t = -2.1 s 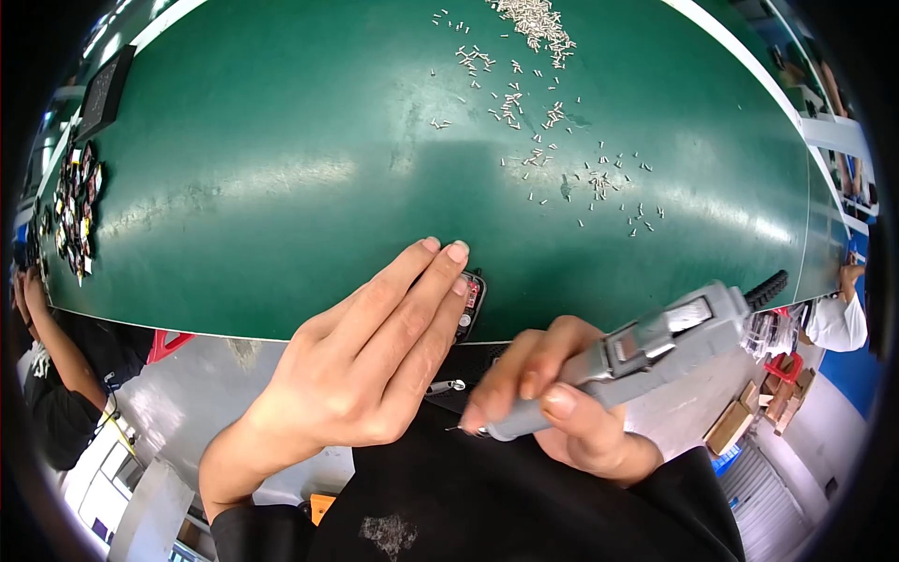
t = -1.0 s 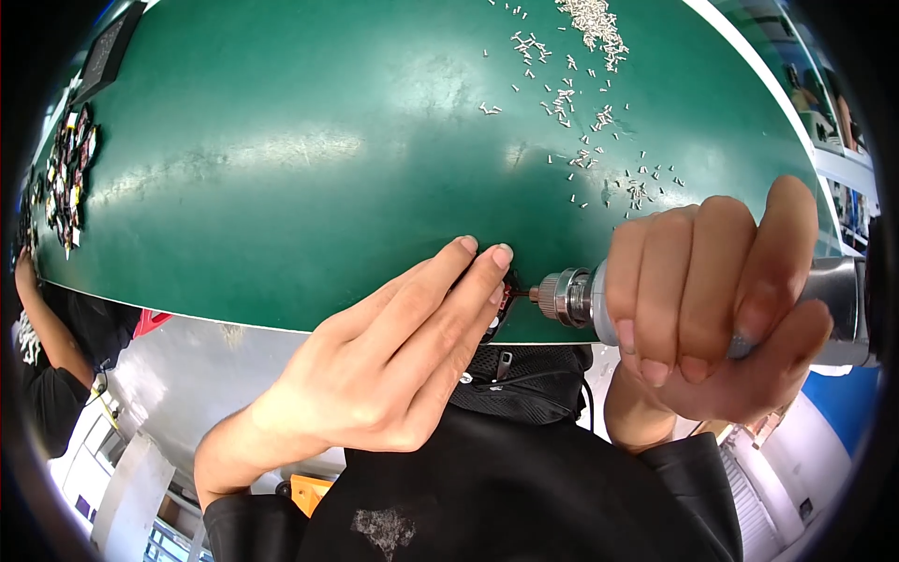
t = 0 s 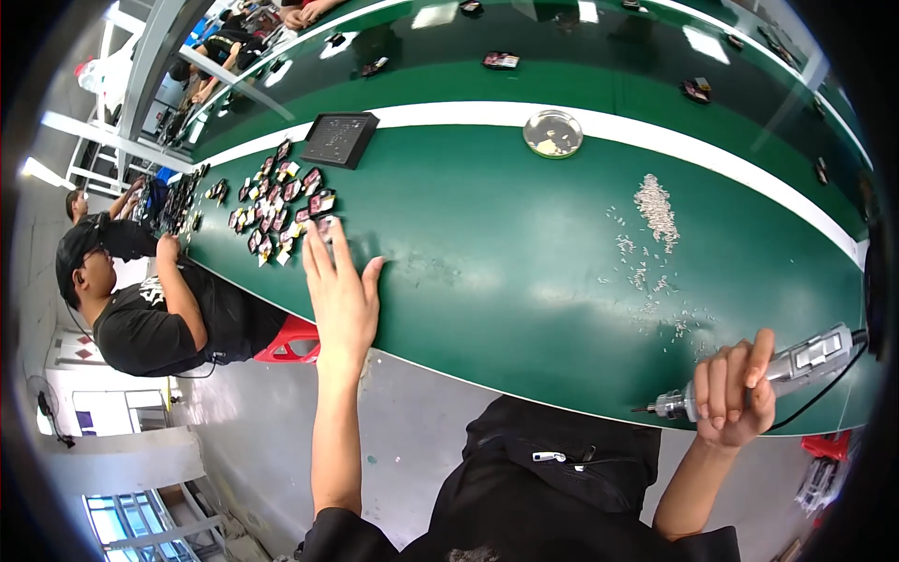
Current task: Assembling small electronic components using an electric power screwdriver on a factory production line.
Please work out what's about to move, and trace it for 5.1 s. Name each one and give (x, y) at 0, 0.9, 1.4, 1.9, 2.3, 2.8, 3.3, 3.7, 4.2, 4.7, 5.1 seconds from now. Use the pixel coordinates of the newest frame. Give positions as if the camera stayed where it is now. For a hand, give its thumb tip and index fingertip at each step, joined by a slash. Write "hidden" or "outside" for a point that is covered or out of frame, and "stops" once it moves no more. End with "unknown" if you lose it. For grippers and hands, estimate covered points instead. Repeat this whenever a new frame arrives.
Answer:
gray electric screwdriver: (759, 377) (733, 372) (753, 385) (741, 390) (739, 372) (664, 353) (667, 359) (669, 364) (670, 419) (642, 430) (645, 427)
black and red electronic module: hidden hidden hidden hidden hidden (339, 70) (318, 86) (445, 146) (573, 327) (584, 331) (607, 362)
small silver screw: hidden hidden (613, 401) (617, 402) (637, 383) hidden hidden hidden hidden hidden hidden
left hand: (375, 263)/(343, 223) (574, 264)/(579, 265) (610, 391)/(612, 399) (613, 396)/(613, 403) (619, 393)/(623, 378) (352, 109)/(347, 105) (322, 87)/(311, 77) (420, 175)/(447, 122) (540, 354)/(568, 317) (549, 348)/(568, 317) (577, 379)/(591, 361)
right hand: (758, 383)/(750, 376) (718, 376)/(710, 380) (802, 376)/(789, 374) (801, 376)/(790, 373) (791, 356)/(778, 353) (672, 350)/(660, 341) (612, 357)/(619, 346) (628, 381)/(634, 368) (632, 437)/(643, 421) (590, 441)/(600, 429) (592, 433)/(600, 418)

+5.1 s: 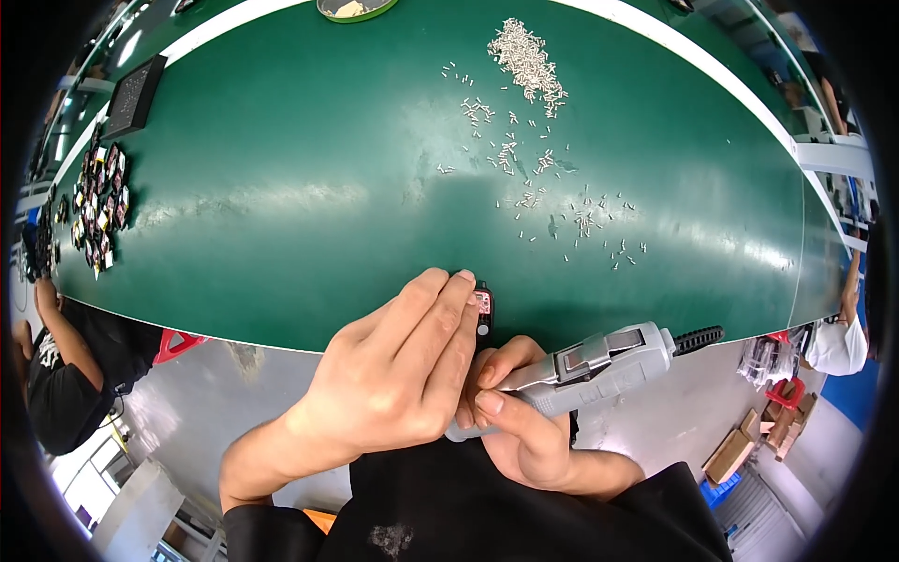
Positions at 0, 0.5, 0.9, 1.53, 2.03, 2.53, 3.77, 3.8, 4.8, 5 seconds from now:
gray electric screwdriver: (562, 382) (598, 385) (667, 325) (627, 303) (660, 319) (664, 346) (650, 344) (652, 341) (650, 334) (664, 330)
black and red electronic module: (478, 312) (469, 319) (474, 324) (466, 319) (470, 332) (478, 333) (485, 335) (487, 334) (494, 337) (502, 338)
left hand: (447, 322)/(459, 298) (447, 352)/(464, 315) (437, 361)/(458, 319) (443, 347)/(459, 314) (441, 361)/(463, 317) (458, 364)/(469, 320) (453, 353)/(470, 317) (452, 353)/(469, 317) (462, 357)/(470, 320) (475, 366)/(475, 320)
right hand: (486, 401)/(492, 376) (555, 431)/(550, 398) (775, 341)/(723, 329) (718, 337)/(657, 314) (739, 320)/(694, 318) (772, 349)/(726, 337) (759, 322)/(710, 328) (757, 321)/(708, 327) (781, 331)/(671, 240) (769, 343)/(708, 277)

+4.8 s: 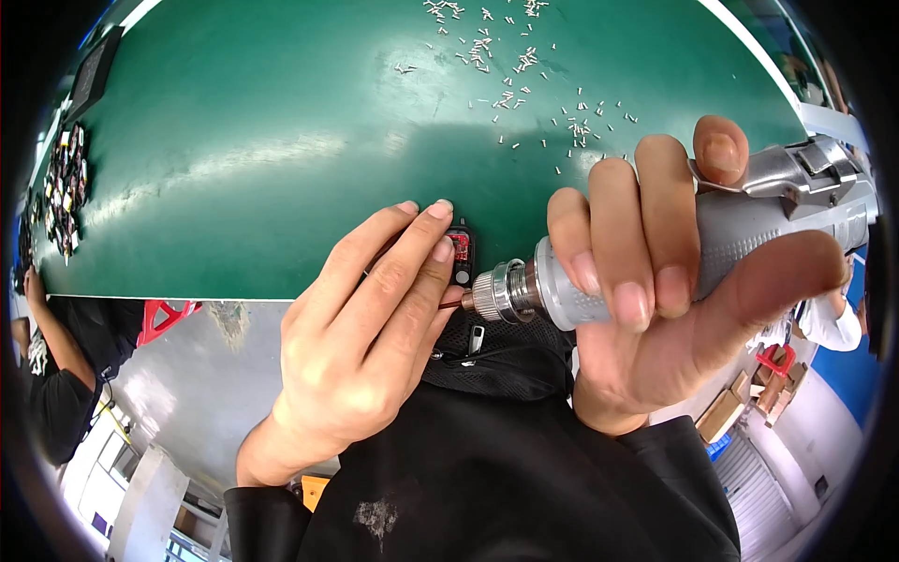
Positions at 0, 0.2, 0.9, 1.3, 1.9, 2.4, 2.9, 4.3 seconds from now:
gray electric screwdriver: (674, 246) (686, 250) (739, 270) (717, 250) (705, 247) (650, 230) (785, 238) (706, 209)
black and red electronic module: (458, 257) (462, 257) (483, 267) (482, 269) (488, 270) (465, 263) (445, 256) (89, 197)
left hand: (430, 295)/(433, 245) (445, 305)/(440, 243) (447, 303)/(453, 250) (455, 304)/(453, 249) (454, 308)/(457, 250) (433, 298)/(431, 246) (410, 294)/(415, 243) (348, 85)/(378, 55)
right hand: (837, 255)/(693, 110) (810, 280)/(746, 171) unknown

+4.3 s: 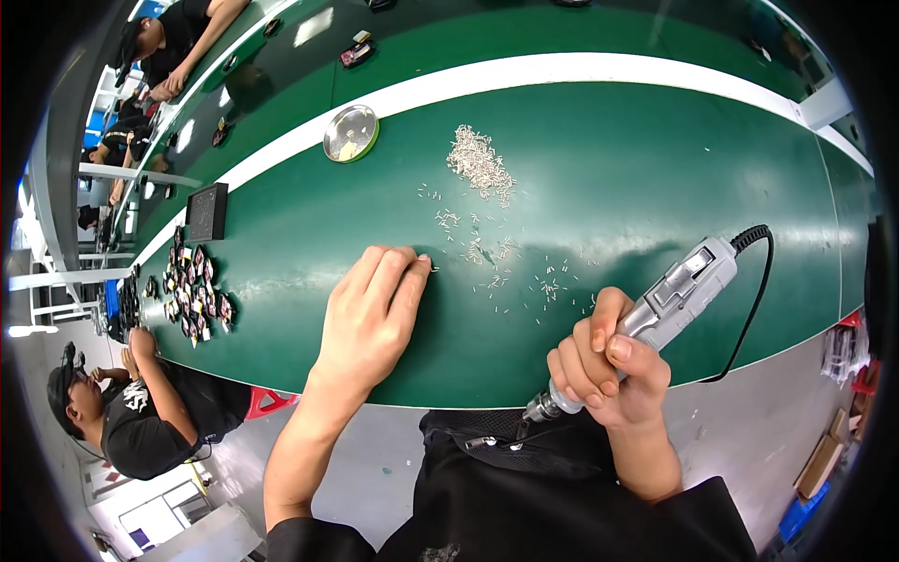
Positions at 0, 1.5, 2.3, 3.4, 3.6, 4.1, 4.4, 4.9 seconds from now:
gray electric screwdriver: (635, 330) (624, 366) (498, 359) (519, 395) (526, 410) (522, 438) (518, 436) (531, 421)
black and red electronic module: hidden hidden (199, 153) (374, 306) (389, 315) (400, 325) (401, 315) (469, 358)
small silver screw: (431, 268) (493, 391) hidden hidden (394, 451) (400, 478) (398, 477) hidden
left hand: (412, 273)/(423, 259) (500, 386)/(495, 386) (201, 185)/(189, 182) (371, 333)/(386, 299) (384, 343)/(377, 324) (381, 350)/(385, 316) (379, 338)/(377, 312) (435, 380)/(438, 349)
right hand: (617, 340)/(607, 342) (709, 340)/(686, 338) (478, 370)/(491, 348) (485, 416)/(501, 393) (491, 438)/(501, 417) (493, 464)/(499, 447) (484, 458)/(490, 443) (472, 430)/(477, 415)

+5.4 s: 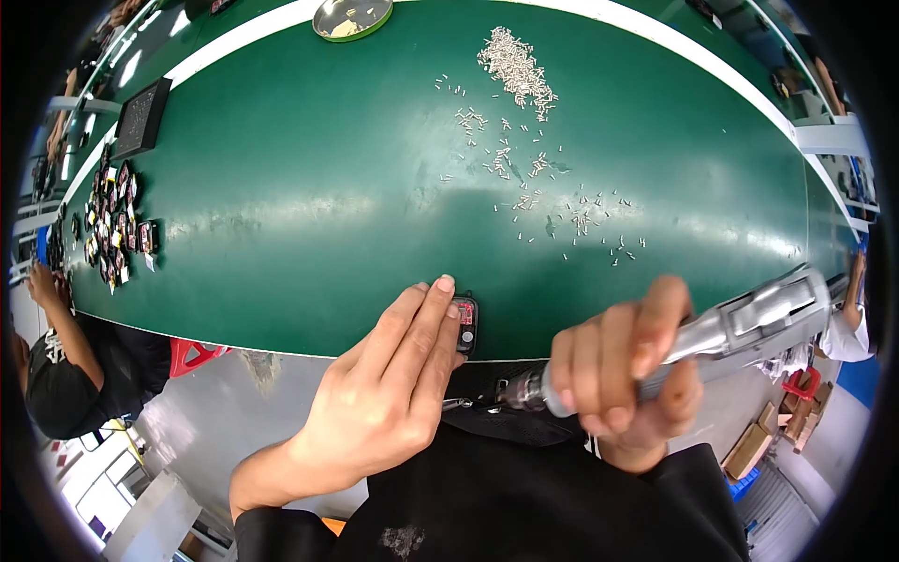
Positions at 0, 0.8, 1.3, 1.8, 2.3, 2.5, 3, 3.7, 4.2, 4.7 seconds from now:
gray electric screwdriver: (667, 348) (661, 268) (633, 299) (623, 374) (696, 305) (670, 266) (608, 295) (605, 313) (606, 302) (609, 307)
black and red electronic module: (462, 325) (452, 323) (482, 307) (432, 295) (230, 221) (163, 229) (159, 218) stops
left hand: (425, 361)/(437, 317) (424, 377)/(434, 323) (464, 349)/(464, 302) (415, 329)/(417, 290) (248, 243)/(224, 207) (187, 235)/(153, 222) (68, 197)/(55, 191) unknown
right hand: (681, 372)/(639, 357) (651, 278)/(623, 265) (541, 364)/(555, 301) (528, 393)/(523, 313) (687, 277)/(668, 241) (651, 228)/(643, 222) (614, 262)/(597, 251) (590, 305)/(583, 281) (596, 293)/(585, 283) (579, 315)/(576, 300)

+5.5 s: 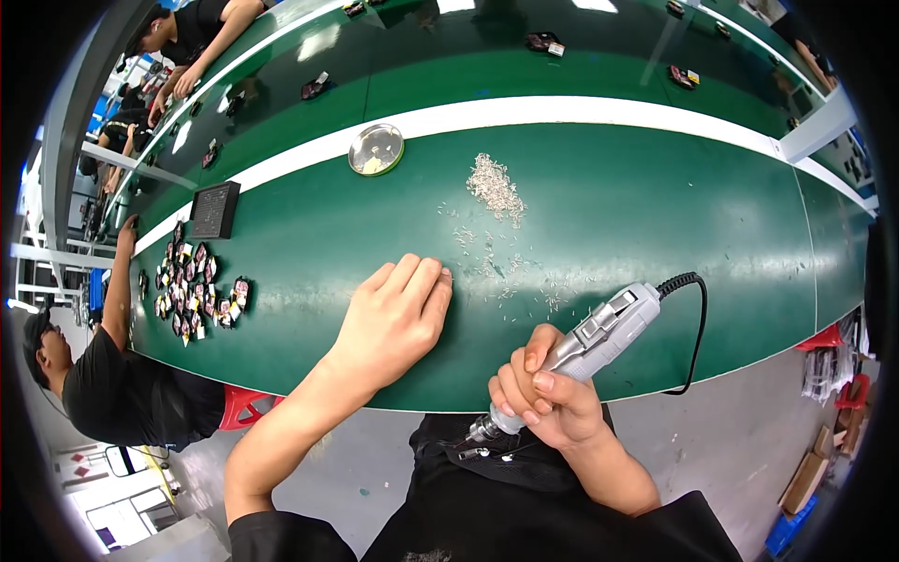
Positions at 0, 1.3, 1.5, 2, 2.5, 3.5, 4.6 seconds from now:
gray electric screwdriver: (573, 358) (614, 359) (622, 360) (637, 337) (657, 312) (627, 365) (544, 417)
black and red electronic module: hidden (195, 166) (195, 166) (195, 166) (195, 166) (411, 316) (488, 368)
small silver screw: hidden (478, 398) (483, 393) (518, 380) (528, 363) (468, 436) hidden
left hand: (429, 298)/(439, 278) (469, 393)/(485, 398) (485, 391)/(483, 390) (518, 384)/(512, 379) (201, 190)/(183, 184) (383, 339)/(421, 308) (466, 374)/(475, 347)
right hand: (538, 375)/(536, 367) (682, 320)/(664, 317) (687, 327)/(672, 314) (679, 297)/(668, 294) (683, 278)/(676, 280) (641, 346)/(635, 343) (501, 423)/(500, 414)

